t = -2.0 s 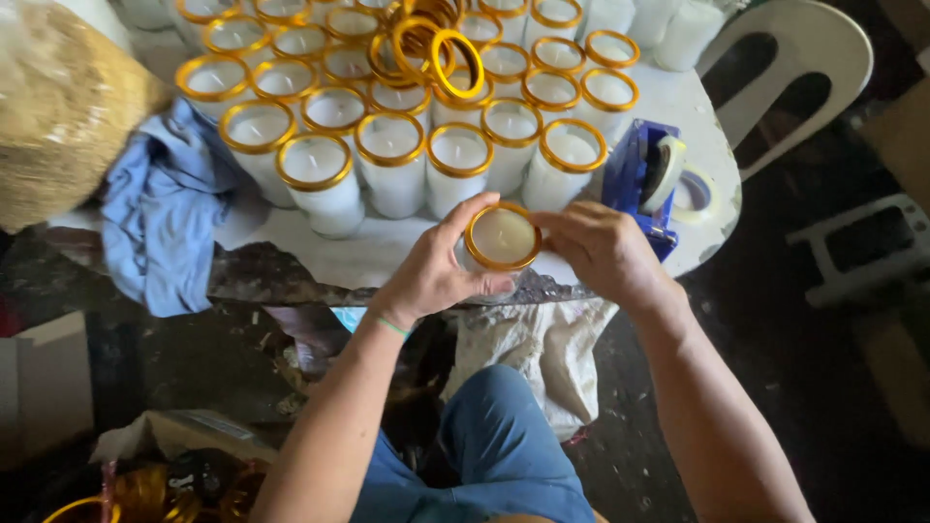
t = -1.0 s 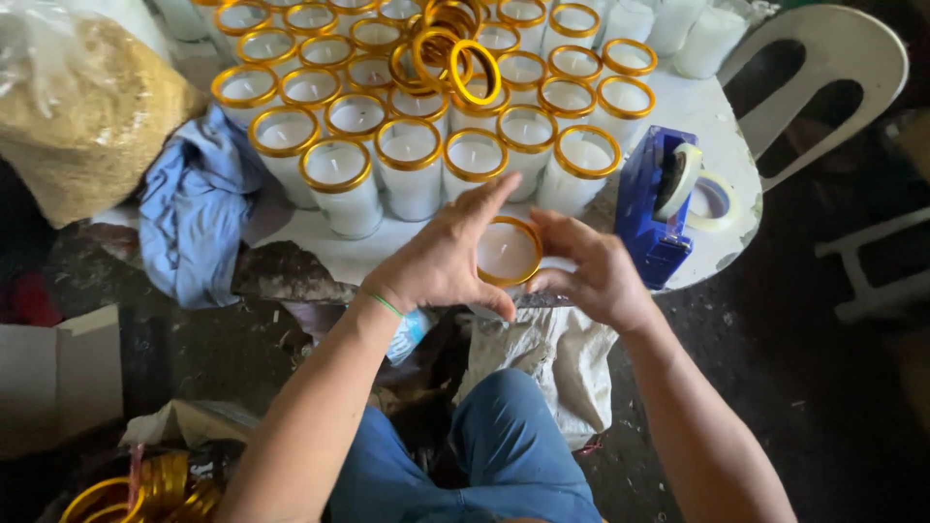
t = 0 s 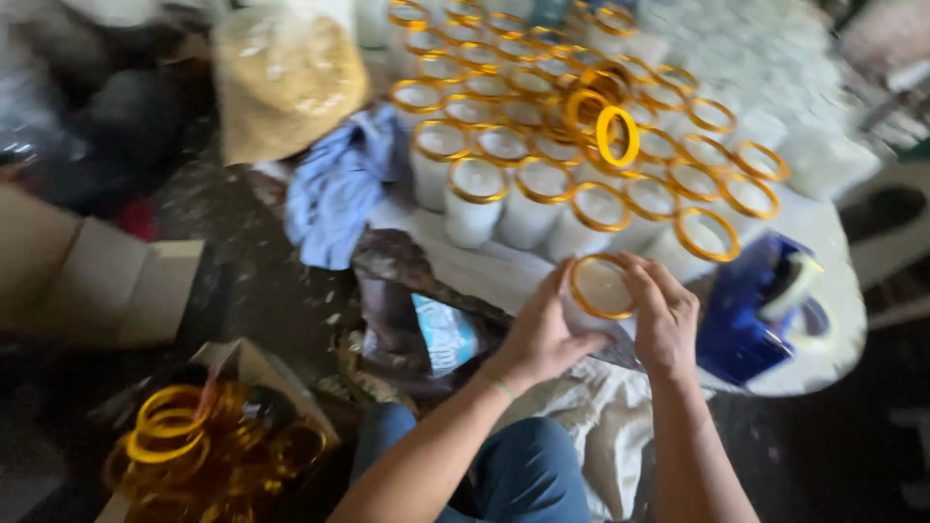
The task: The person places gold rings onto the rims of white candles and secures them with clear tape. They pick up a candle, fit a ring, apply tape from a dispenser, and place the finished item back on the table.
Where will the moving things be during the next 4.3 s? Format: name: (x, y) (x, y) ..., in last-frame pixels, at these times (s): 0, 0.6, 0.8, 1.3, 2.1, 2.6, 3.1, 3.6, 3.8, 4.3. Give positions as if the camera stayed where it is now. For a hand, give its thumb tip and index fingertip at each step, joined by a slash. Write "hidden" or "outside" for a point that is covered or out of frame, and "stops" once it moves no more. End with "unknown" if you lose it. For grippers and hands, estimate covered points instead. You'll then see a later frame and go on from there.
white glass candle with gold rim: (597, 295) (409, 208) (404, 195) (400, 189) (405, 193) stops
white glass candle: (831, 167) (831, 167) (831, 167) (831, 167) (895, 189) (676, 274) (575, 283) stops
gold ring: (618, 137) (618, 137) (618, 137) (618, 137) (618, 137) (618, 137) (618, 137) (654, 137) (661, 140) (666, 135)
left hand: (608, 337)/(579, 256) (434, 231)/(386, 185) (420, 218)/(375, 173) (413, 212)/(363, 178) (427, 219)/(368, 186) (459, 246)/(368, 205) (591, 326)/(554, 250) stops
right hand: (630, 268)/(621, 254) (590, 296)/(598, 283) (641, 307)/(650, 286) (809, 169)/(836, 140) (916, 212)/outside (746, 307)/(738, 287) (647, 253)/(636, 233) (627, 171)/(637, 160) (642, 172)/(648, 154) (637, 169)/(652, 162)

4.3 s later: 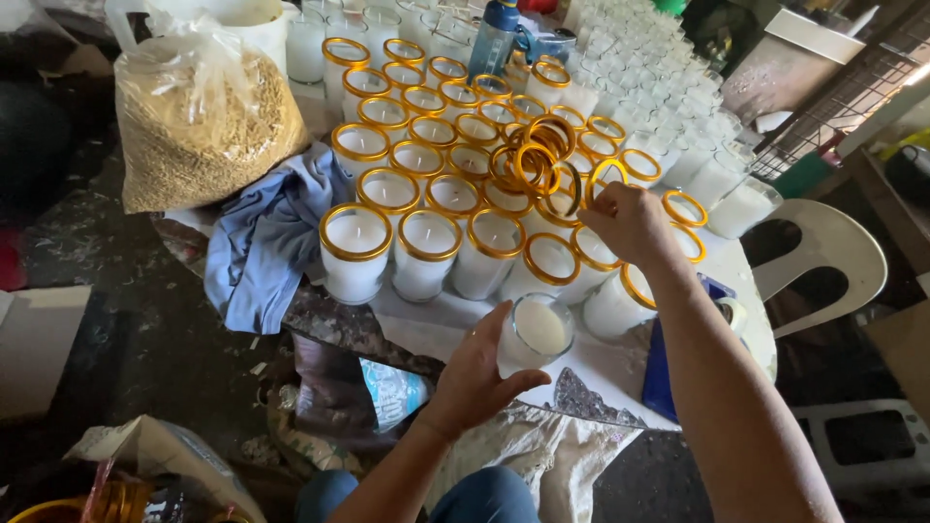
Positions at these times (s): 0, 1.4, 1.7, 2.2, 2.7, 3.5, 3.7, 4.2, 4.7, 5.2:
white glass candle: (533, 334) (532, 426) (527, 415) (513, 416) (511, 416) (521, 396) (525, 376) (536, 344) (578, 355) (583, 358)
gold ring: (607, 185) (551, 403) (563, 386) (604, 346) (578, 341) (594, 335) (573, 371) (671, 383) (597, 343) (594, 345)
left hand: (551, 378)/(510, 304) (518, 378)/(535, 398) (510, 370)/(532, 386) (491, 370)/(527, 383) (489, 376)/(522, 386) (495, 358)/(530, 364) (494, 336)/(524, 338) (573, 372)/(528, 321) (599, 388)/(568, 296) (599, 387)/(584, 314)
right hand: (582, 216)/(595, 208) (562, 443)/(548, 444) (568, 416)/(564, 414) (592, 384)/(584, 384) (570, 375)/(564, 376) (614, 363)/(598, 354) (608, 397)/(583, 385) (643, 412)/(646, 395) (601, 366)/(596, 359) (607, 369)/(619, 332)

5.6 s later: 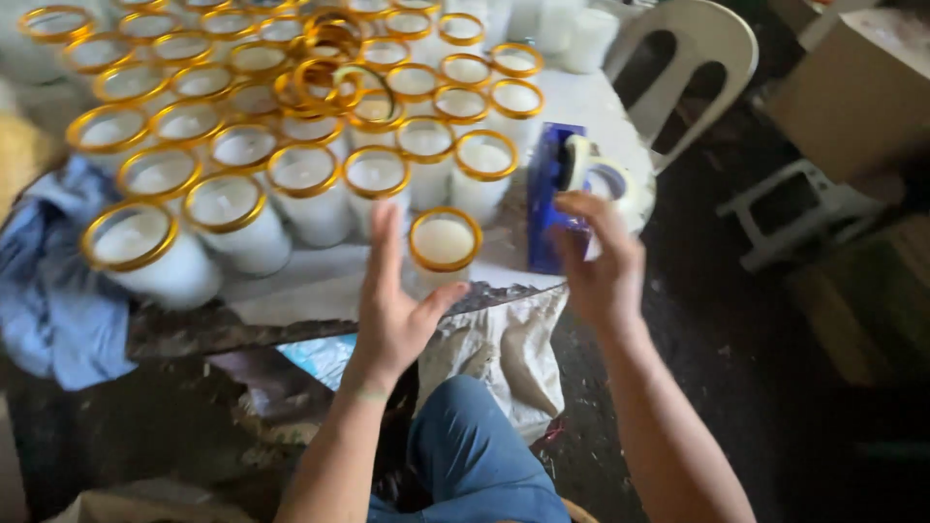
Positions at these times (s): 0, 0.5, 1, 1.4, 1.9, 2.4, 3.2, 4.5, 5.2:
white glass candle: (442, 254) (442, 254) (442, 254) (442, 254) (442, 254) (442, 254) (442, 254) (415, 266) (394, 276)
gold ring: (443, 240) (443, 240) (443, 240) (443, 240) (443, 240) (443, 240) (443, 240) (415, 255) (393, 267)
left hand: (465, 281)/(402, 212) (575, 294)/(565, 263) (546, 286)/(561, 286) (539, 300)/(557, 291) (540, 304)/(536, 286) (403, 284)/(410, 283) (416, 256)/(403, 210) (446, 296)/(394, 217) (432, 301)/(369, 227)
right hand: (551, 228)/(552, 200) (597, 223)/(623, 203) (590, 349)/(595, 353) (577, 252)/(587, 229) (568, 286)/(565, 237) (538, 332)/(533, 279) (549, 351)/(547, 314) (488, 287)/(486, 280) (462, 306)/(467, 308)

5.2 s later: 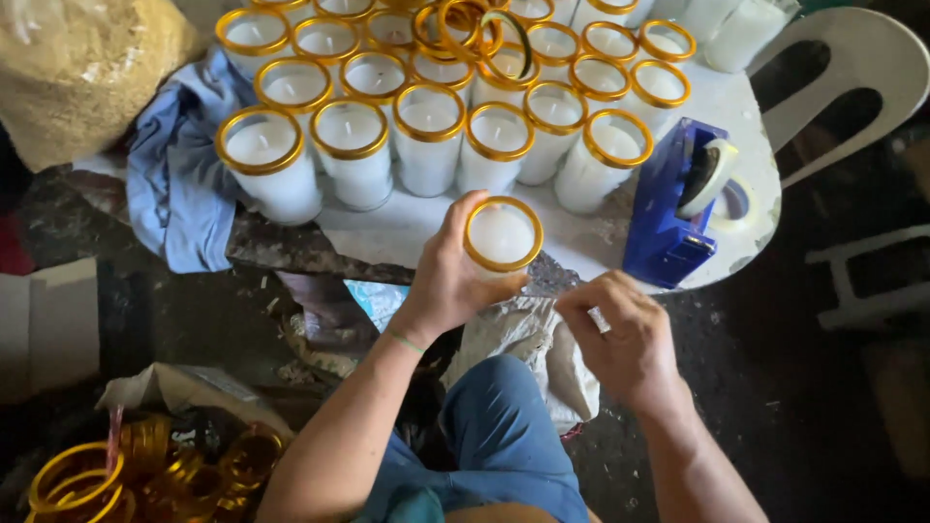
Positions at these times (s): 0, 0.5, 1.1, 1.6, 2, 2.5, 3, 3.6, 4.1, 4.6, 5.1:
white glass candle: (500, 244) (520, 254) (543, 231) (543, 238) (543, 238) (543, 238) (543, 238) (543, 238) (543, 238) (536, 240) (516, 244)
gold ring: (503, 234) (522, 243) (549, 222) (552, 221) (552, 221) (552, 221) (552, 221) (552, 221) (552, 221) (541, 228) (517, 235)
left hand: (529, 278)/(487, 188) (512, 301)/(521, 175) (566, 268)/(528, 178) (674, 358)/(667, 294) (684, 306)/(694, 317) (653, 323)/(637, 303) (641, 322)/(636, 304) (496, 206)/(504, 202) (533, 257)/(503, 192) (566, 278)/(514, 190) (550, 271)/(490, 187)
right hand: (561, 292)/(566, 295) (541, 272)/(545, 206) (580, 222)/(579, 198) (703, 226)/(736, 205) (664, 422)/(670, 426) (683, 275)/(687, 238) (634, 320)/(639, 261) (634, 333)/(642, 306) (609, 342)/(614, 323) (614, 227)/(608, 209) (550, 300)/(556, 277)

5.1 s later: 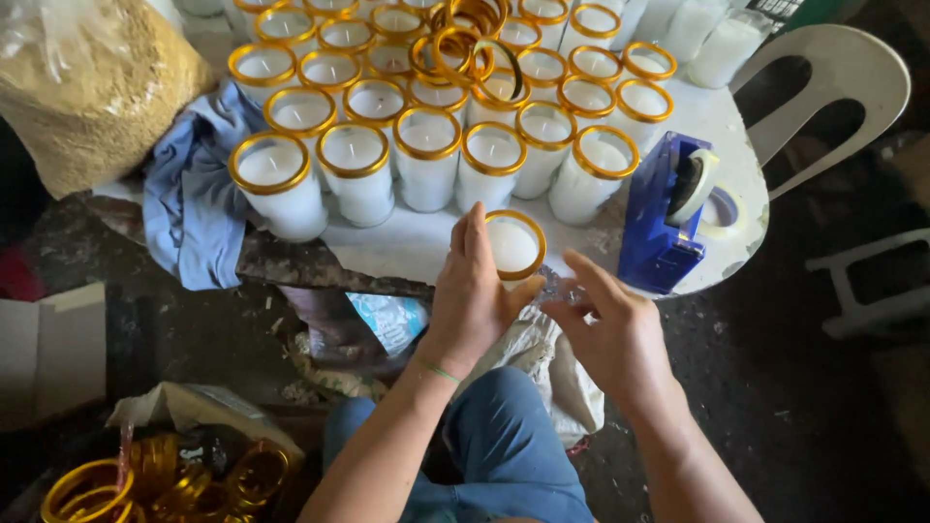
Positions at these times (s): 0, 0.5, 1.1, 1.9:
white glass candle: (509, 253) (501, 255) (491, 252) (543, 203)
gold ring: (510, 244) (501, 246) (493, 242) (549, 185)
left hand: (543, 278)/(482, 199) (516, 298)/(500, 199) (513, 293)/(472, 210) (526, 244)/(498, 233)
right hand: (543, 305)/(548, 282) (529, 261)/(536, 201) (523, 211)/(509, 207) (545, 235)/(572, 231)

